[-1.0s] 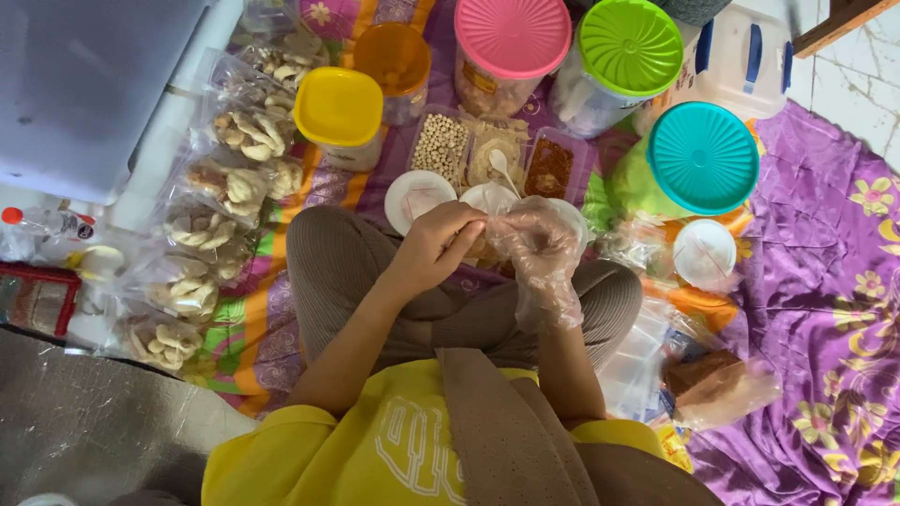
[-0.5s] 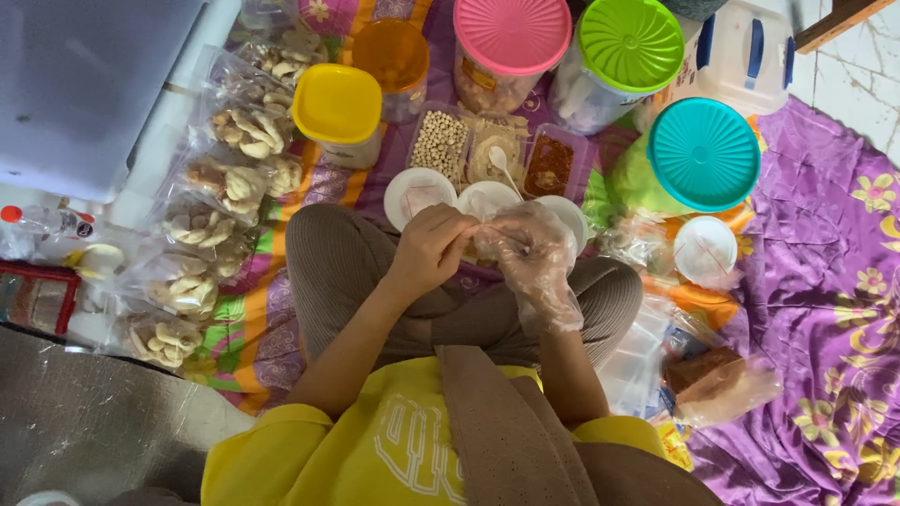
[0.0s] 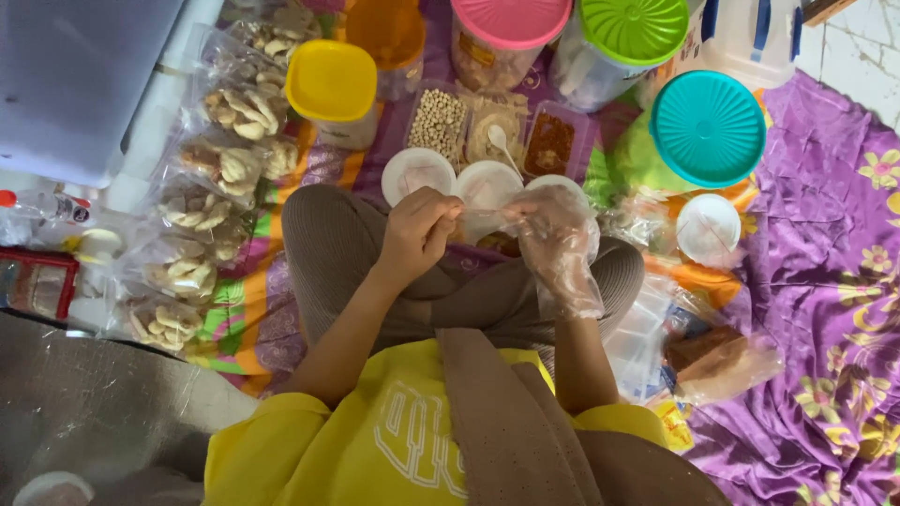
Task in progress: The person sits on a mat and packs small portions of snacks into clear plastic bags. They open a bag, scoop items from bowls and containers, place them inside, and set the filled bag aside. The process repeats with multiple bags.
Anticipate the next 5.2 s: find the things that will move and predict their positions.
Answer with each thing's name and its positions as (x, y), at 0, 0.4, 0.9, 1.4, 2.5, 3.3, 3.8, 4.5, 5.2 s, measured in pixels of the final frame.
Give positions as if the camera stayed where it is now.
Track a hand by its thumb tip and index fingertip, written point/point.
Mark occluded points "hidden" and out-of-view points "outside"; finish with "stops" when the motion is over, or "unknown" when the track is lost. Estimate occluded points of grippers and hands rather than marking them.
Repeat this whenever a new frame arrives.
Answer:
small clear plastic bag: (482, 222) (481, 226) (468, 242) (458, 236) (470, 226) (469, 229) (476, 227) stops
left hand: (456, 209)/(465, 212) (461, 225)/(465, 210) (451, 241)/(454, 227) (434, 222)/(435, 212) (438, 220)/(440, 218) (443, 222)/(449, 219) (446, 217)/(445, 217) (433, 210)/(433, 210) (400, 174)/(395, 160)
right hand: (499, 206)/(502, 203) (505, 205)/(504, 205) (483, 235)/(484, 228) (487, 228)/(489, 225) (494, 230)/(497, 220) (490, 226)/(491, 218) (503, 230)/(507, 223) (599, 181)/(598, 157) (666, 191)/(640, 165)

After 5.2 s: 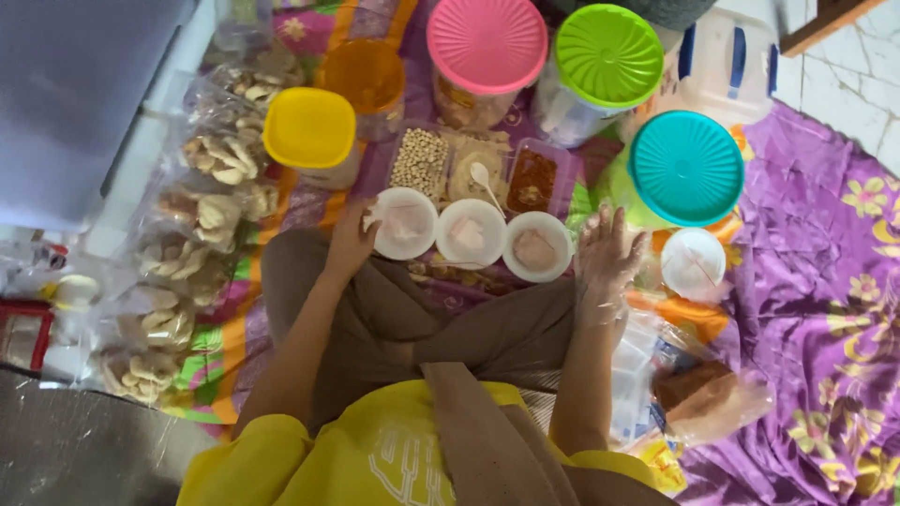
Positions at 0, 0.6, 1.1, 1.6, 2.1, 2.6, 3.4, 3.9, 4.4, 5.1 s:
larger clear zip bag: (633, 374) (633, 374) (633, 374) (633, 374) (633, 374) (621, 362) (695, 382) (651, 362) (639, 356) (627, 358)
left hand: (381, 219)/(375, 205) (375, 223)/(371, 225) (354, 226)/(362, 204) (359, 227)/(367, 211) (361, 229)/(370, 218) (360, 231)/(369, 220) (571, 314)/(590, 285) (588, 300)/(612, 278) (581, 296)/(601, 272) (573, 289)/(578, 270)
right hand: (646, 236)/(621, 209) (642, 233)/(624, 210) (709, 304)/(677, 268) (579, 369)/(641, 375) (603, 359)/(649, 359) (617, 344)/(631, 353) (716, 343)/(711, 354) (652, 324)/(660, 327) (646, 321)/(657, 324) (632, 318)/(646, 325)

